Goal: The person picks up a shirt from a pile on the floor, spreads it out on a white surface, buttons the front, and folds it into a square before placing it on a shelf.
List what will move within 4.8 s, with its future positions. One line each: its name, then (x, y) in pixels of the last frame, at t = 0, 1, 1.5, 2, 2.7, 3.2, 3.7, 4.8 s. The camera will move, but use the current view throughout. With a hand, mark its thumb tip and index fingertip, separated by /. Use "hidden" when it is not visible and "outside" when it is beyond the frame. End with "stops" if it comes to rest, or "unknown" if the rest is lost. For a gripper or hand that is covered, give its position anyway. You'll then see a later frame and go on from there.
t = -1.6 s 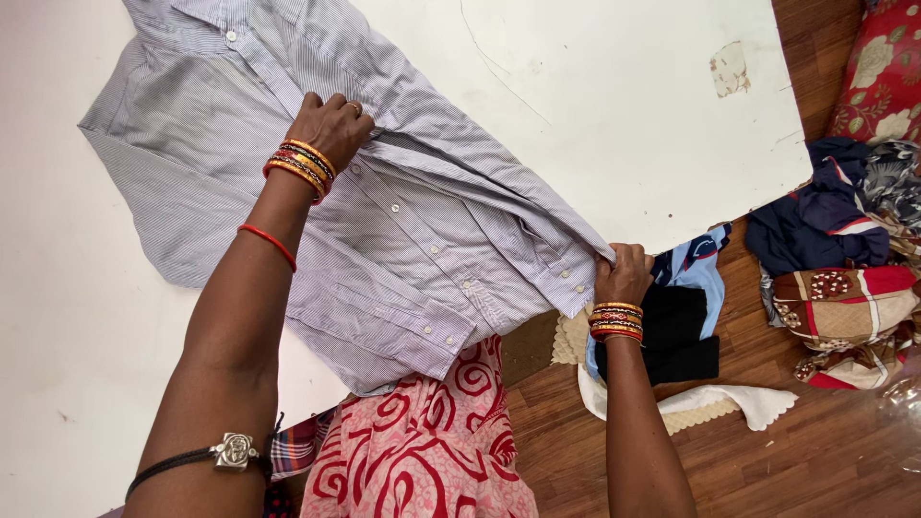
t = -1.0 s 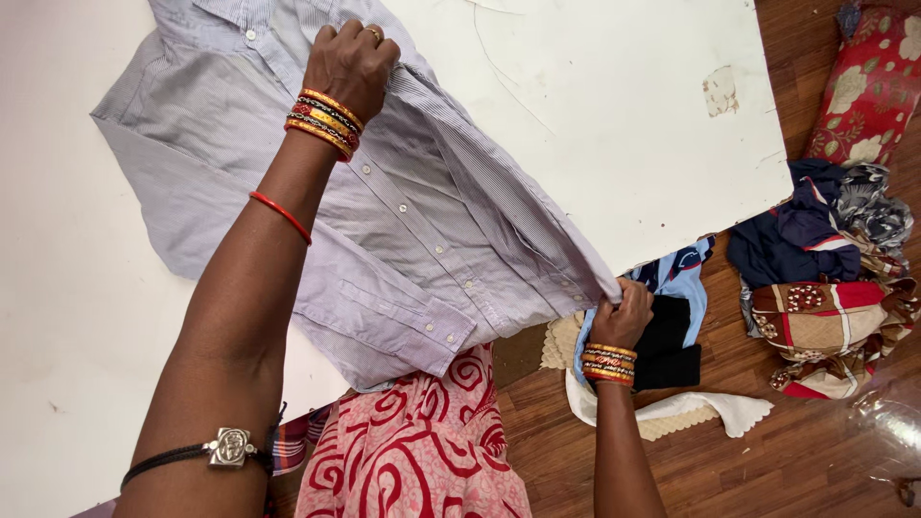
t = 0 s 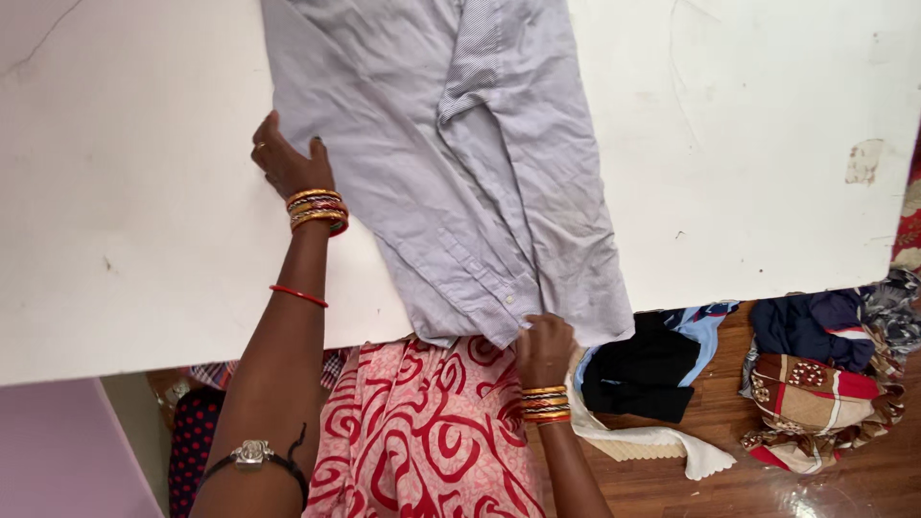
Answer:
light lavender striped shirt: (453, 158) (518, 138) (541, 162) (550, 190) (528, 206) (549, 234) (551, 231) (540, 197)
left hand: (319, 139)/(281, 107) (412, 18)/(400, 0) (527, 10)/(519, 6) (560, 70)/(551, 72) (546, 353)/(519, 329) (542, 378)/(529, 361) (543, 356)/(547, 350) (537, 344)/(547, 320)
right hand: (521, 332)/(529, 320) (541, 304)/(543, 296) (582, 298)/(600, 284) (608, 312)/(607, 306) (599, 324)/(600, 318) (623, 325)/(630, 322) (617, 331)/(624, 329) (630, 331)/(601, 320)

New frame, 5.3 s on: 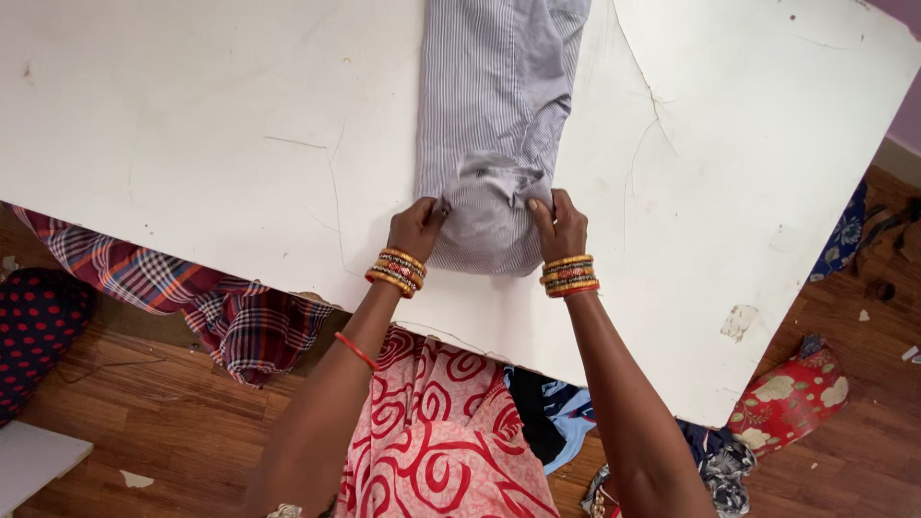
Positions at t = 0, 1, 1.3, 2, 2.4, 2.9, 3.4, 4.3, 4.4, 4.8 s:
light lavender striped shirt: (497, 137) (503, 85) (504, 84) (505, 53) (502, 50) (492, 58) (486, 109) (498, 136) (500, 147) (498, 159)
left hand: (446, 214)/(445, 218) (474, 137)/(453, 111) (461, 116)/(458, 101) (498, 164)/(498, 116) (529, 142)/(520, 104) (526, 146)/(517, 108) (520, 151)/(512, 110) (445, 181)/(413, 154) (445, 200)/(412, 170) (434, 203)/(395, 165)
right hand: (531, 202)/(541, 208) (549, 126)/(545, 126) (554, 109)/(541, 104) (509, 135)/(505, 109) outside outside (529, 29)/(524, 11) (532, 193)/(516, 186) (527, 213)/(511, 208) (499, 232)/(506, 207)

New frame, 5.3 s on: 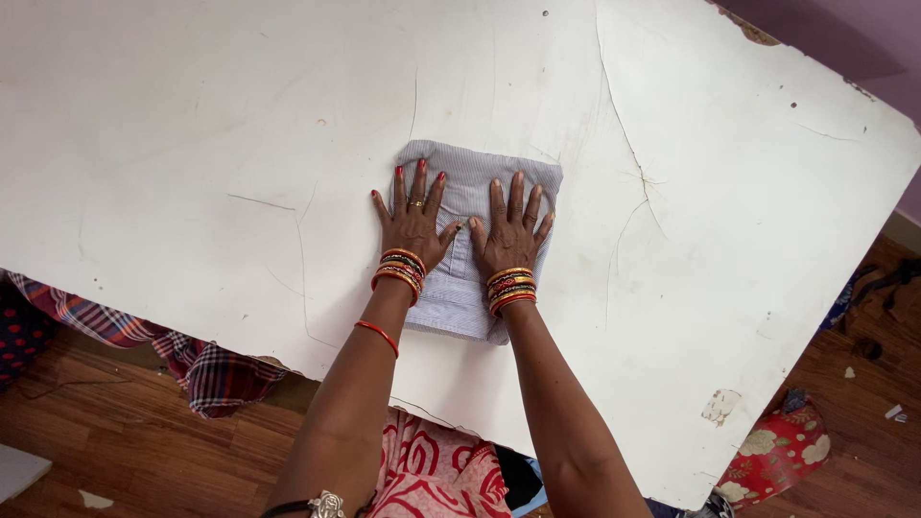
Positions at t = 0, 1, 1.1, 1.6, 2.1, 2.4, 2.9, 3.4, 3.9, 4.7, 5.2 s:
light lavender striped shirt: (468, 237) (461, 271) (459, 295) (422, 462) outside outside outside outside outside outside outside
left hand: (458, 225)/(441, 174) (418, 304)/(408, 302) (413, 323)/(402, 319) (365, 481)/(377, 436) outside outside outside outside outside outside outside
right hand: (470, 220)/(496, 183) (502, 308)/(516, 302) (498, 340)/(508, 326) (440, 496)/(465, 467) outside outside outside outside outside outside outside

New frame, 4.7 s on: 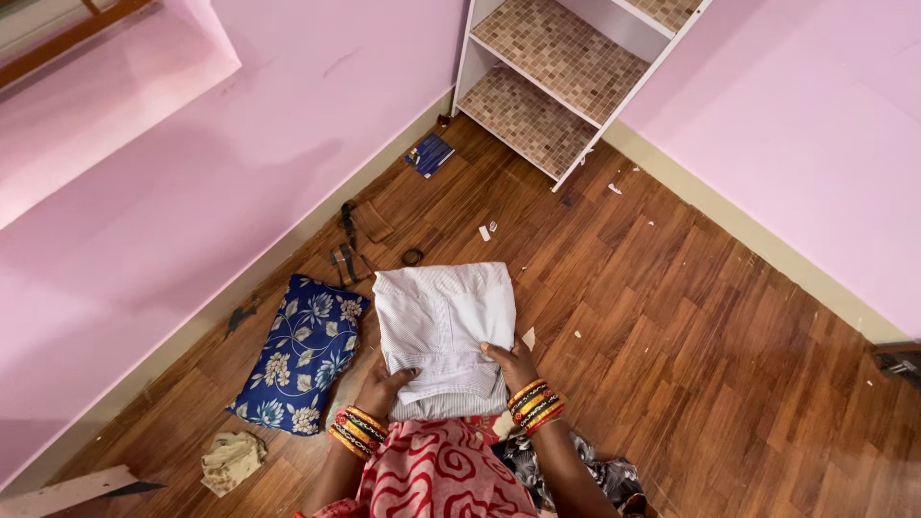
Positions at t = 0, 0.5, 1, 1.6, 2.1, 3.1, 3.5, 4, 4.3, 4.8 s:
light lavender striped shirt: (446, 335) (442, 168) (521, 75) outside outside outside outside outside outside outside
left hand: (411, 378)/(409, 343) (407, 191)/(403, 163) (477, 89)/(473, 74) outside outside outside outside outside outside outside
right hand: (483, 345)/(490, 329) (477, 178)/(480, 184) (552, 88)/(571, 97) outside outside outside outside outside outside outside

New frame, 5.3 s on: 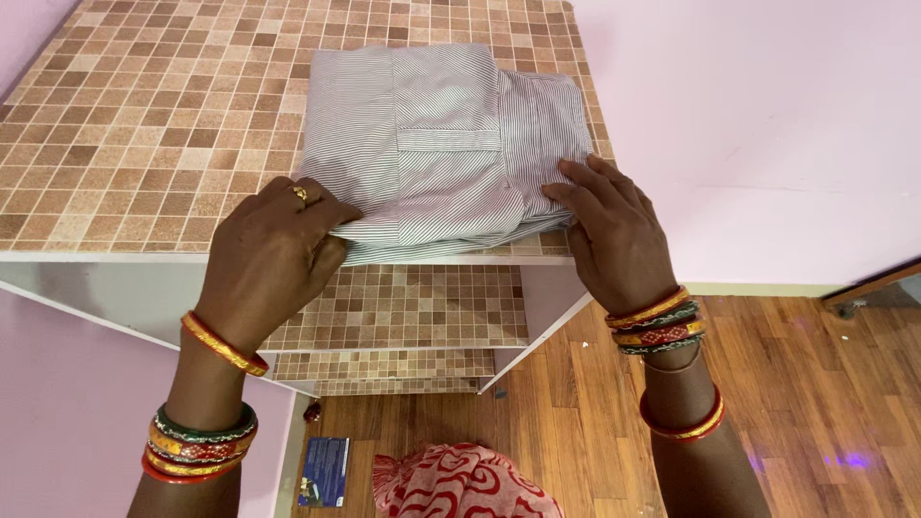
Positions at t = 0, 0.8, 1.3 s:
left hand: (341, 241)/(350, 217) (442, 205)/(416, 126) (519, 129)/(497, 73)
right hand: (577, 221)/(555, 191) (490, 185)/(524, 125) (546, 227)/(540, 147)

